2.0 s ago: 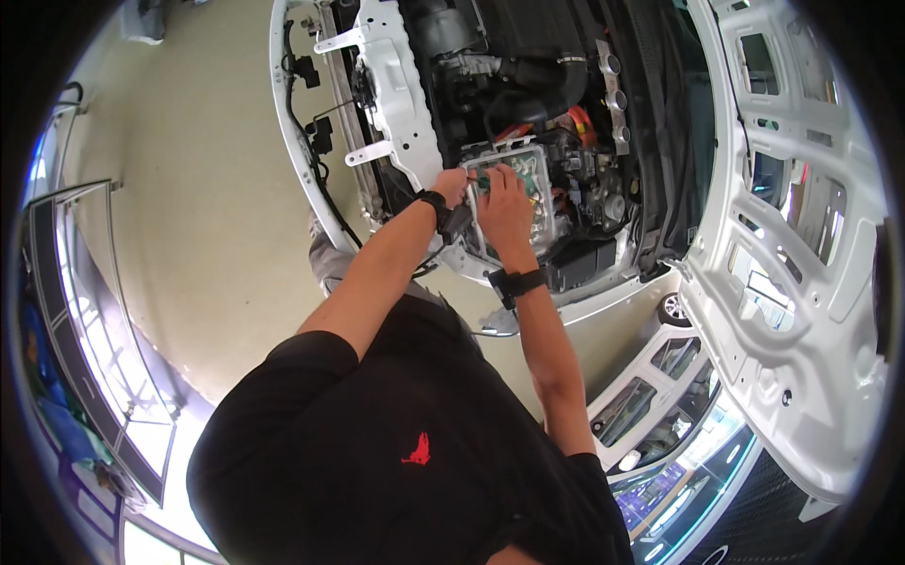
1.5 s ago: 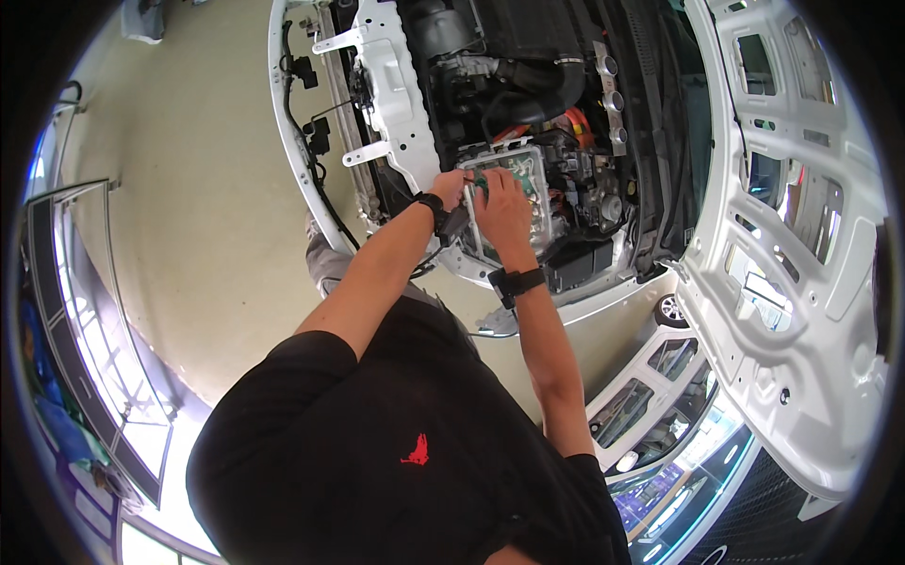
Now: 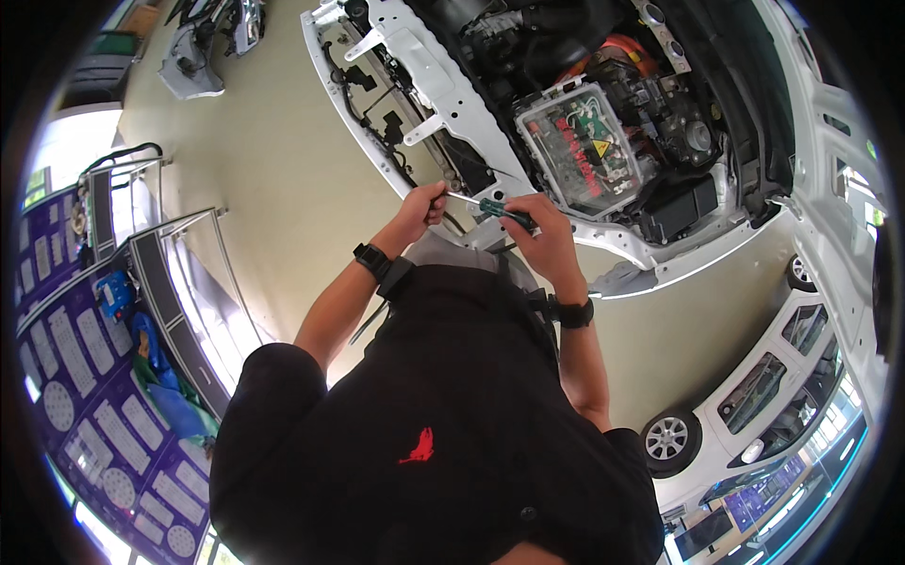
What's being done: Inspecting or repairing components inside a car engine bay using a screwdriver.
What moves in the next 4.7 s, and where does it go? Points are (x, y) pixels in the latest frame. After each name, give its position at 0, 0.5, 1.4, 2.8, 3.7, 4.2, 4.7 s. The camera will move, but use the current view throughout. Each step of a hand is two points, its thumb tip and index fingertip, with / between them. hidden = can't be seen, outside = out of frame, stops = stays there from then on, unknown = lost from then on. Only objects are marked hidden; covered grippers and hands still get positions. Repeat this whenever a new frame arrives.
green-handled screwdriver: (493, 208) (539, 238) (610, 301) (597, 237) (603, 203) (584, 203) (576, 212)
small metal screws: (441, 195) (437, 224) (431, 277) hidden (403, 332) hidden hidden
left hand: (444, 178)/(449, 190) (399, 179)/(402, 185) (424, 256)/(440, 255) (422, 290)/(422, 314) (408, 303)/(404, 326) (437, 389)/(430, 389) (461, 392)/(457, 400)
right hand: (509, 218)/(514, 205) (596, 220)/(591, 215) (646, 269)/(635, 277) (621, 220)/(620, 222) (609, 202)/(616, 203) (578, 196)/(584, 193) (557, 209)/(561, 202)

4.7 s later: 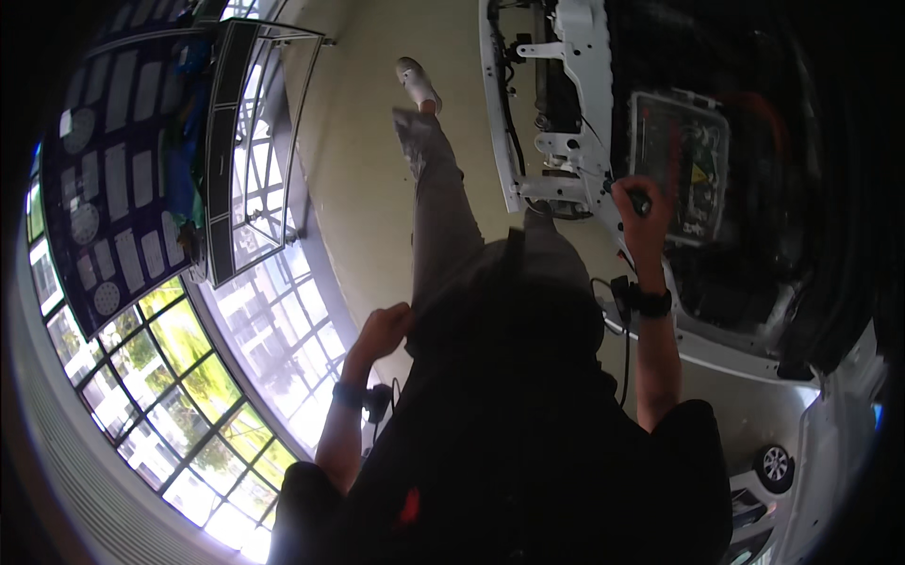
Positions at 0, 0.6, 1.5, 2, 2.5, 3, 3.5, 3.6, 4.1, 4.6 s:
green-handled screwdriver: (632, 198) (656, 257) (651, 200) (676, 238) (716, 214) (716, 173) (729, 122) (725, 114) stops
left hand: (414, 302)/(407, 309) (412, 247)/(407, 249) (402, 303)/(396, 305) (394, 259)/(379, 256) (732, 134)/(723, 142) (696, 149)/(699, 170) (695, 197)/(680, 218) (691, 183)/(678, 206) (669, 148)/(659, 170) (666, 173)/(657, 178)
right hand: (616, 182)/(623, 178) (662, 253)/(668, 255) (652, 199)/(657, 197) (677, 228)/(686, 229) (707, 213)/(724, 215) (714, 169)/(726, 168) (714, 104)/(722, 108) (711, 100)/(718, 104) (710, 98)/(718, 103) (721, 95)/(730, 103)

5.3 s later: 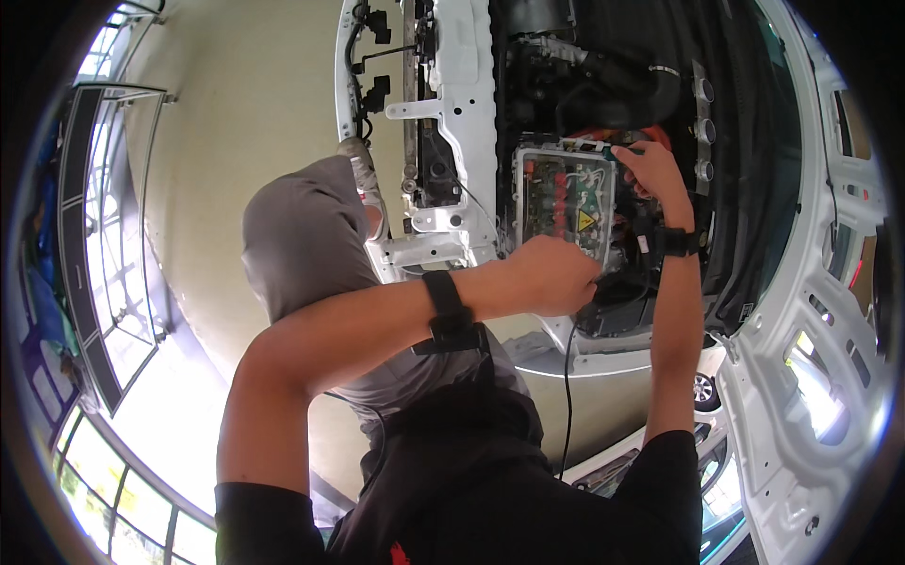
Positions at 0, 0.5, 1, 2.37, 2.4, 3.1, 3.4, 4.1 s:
green-handled screwdriver: (614, 153) (601, 140) (607, 147) (596, 136) (597, 137) (573, 134) (563, 133) (483, 89)
left hand: (589, 284)/(573, 281) (570, 272)/(555, 266) (569, 277)/(557, 270) (580, 281)/(571, 278) (581, 282)/(572, 280) (578, 270)/(575, 267) (584, 265)/(583, 262) (535, 261)/(528, 257)
right hand: (617, 149)/(623, 160) (614, 145)/(623, 145) (619, 152)/(626, 158) (600, 134)/(619, 128) (600, 134)/(618, 125) (569, 79)/(583, 84) (605, 165)/(613, 162) (480, 98)/(486, 81)

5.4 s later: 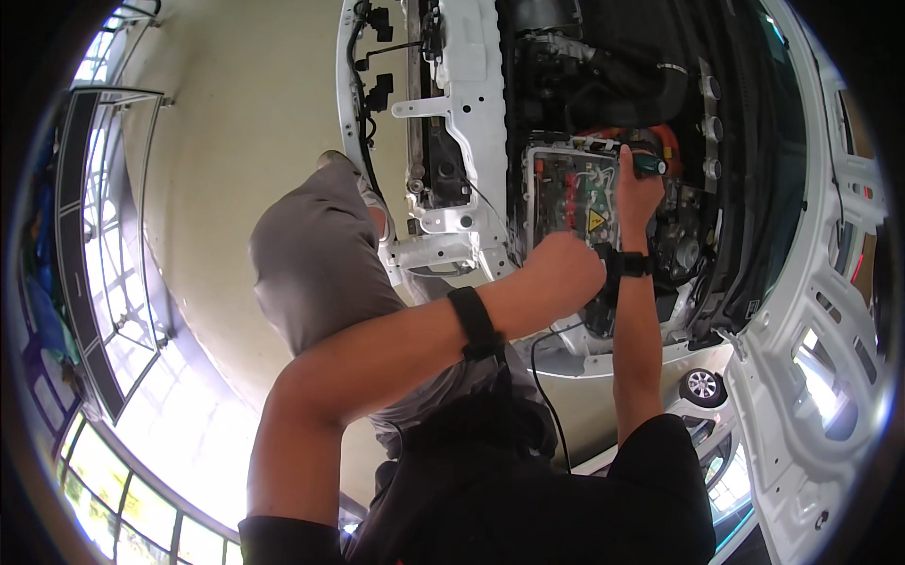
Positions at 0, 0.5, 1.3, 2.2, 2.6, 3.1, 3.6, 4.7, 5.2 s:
green-handled screwdriver: (641, 164) (630, 165) (638, 153) (635, 142) (643, 146) (641, 152) (622, 149) (616, 138) (615, 141)
left hand: (574, 280)/(570, 279) (571, 279)/(567, 278) (582, 279)/(581, 277) (587, 268)/(588, 266) (583, 264)/(583, 261) (562, 257)/(552, 244) (567, 258)/(555, 245) (578, 239)/(565, 225) (572, 242)/(559, 228)
right hand: (630, 147)/(633, 155) (616, 151)/(623, 154) (647, 141)/(662, 144) (646, 134)/(642, 121) (642, 141)/(645, 135) (640, 163)/(638, 155) (625, 152)/(631, 138) (618, 137)/(624, 118) (614, 143)/(618, 127)

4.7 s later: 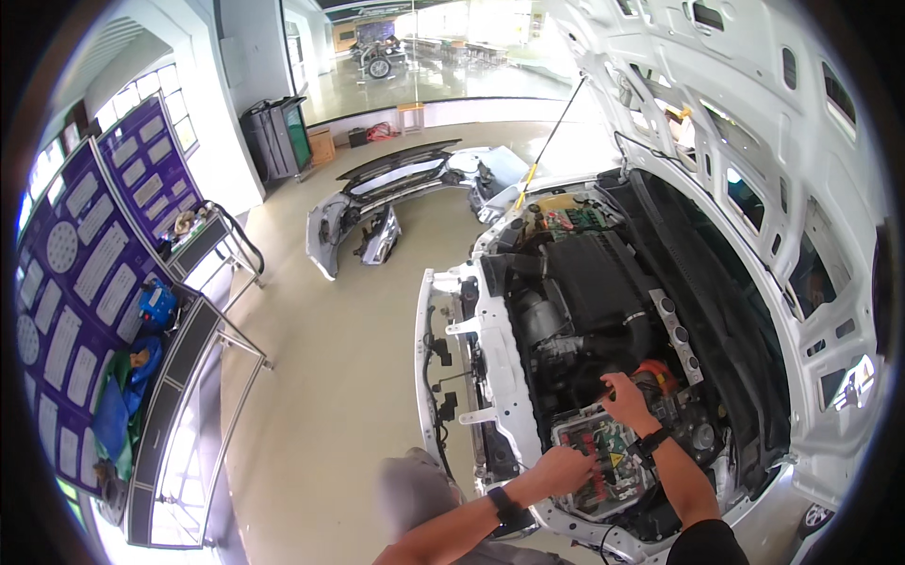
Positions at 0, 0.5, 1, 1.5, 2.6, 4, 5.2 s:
left hand: (594, 471)/(583, 465) (590, 474)/(580, 469) (590, 479)/(580, 473) (598, 478)/(594, 469) (598, 484)/(595, 479) (593, 488)/(591, 487) (596, 482)/(596, 480)

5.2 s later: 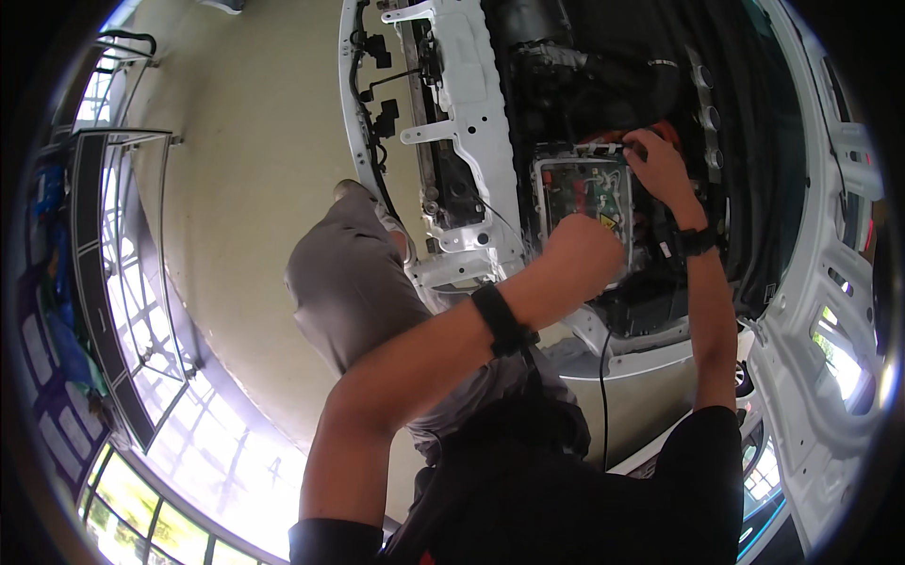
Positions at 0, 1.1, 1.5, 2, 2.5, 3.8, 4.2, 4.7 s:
left hand: (590, 266)/(590, 261) (592, 276)/(592, 273) (594, 275)/(595, 273) (596, 280)/(597, 279) (596, 282)/(595, 280) (594, 284)/(595, 279) (600, 286)/(603, 281) (605, 286)/(607, 282)
right hand: (636, 154)/(633, 136) (639, 154)/(636, 127) (644, 153)/(641, 134) (638, 151)/(638, 124) (631, 146)/(635, 112) (637, 147)/(638, 125) (635, 154)/(640, 141) (641, 153)/(646, 141)

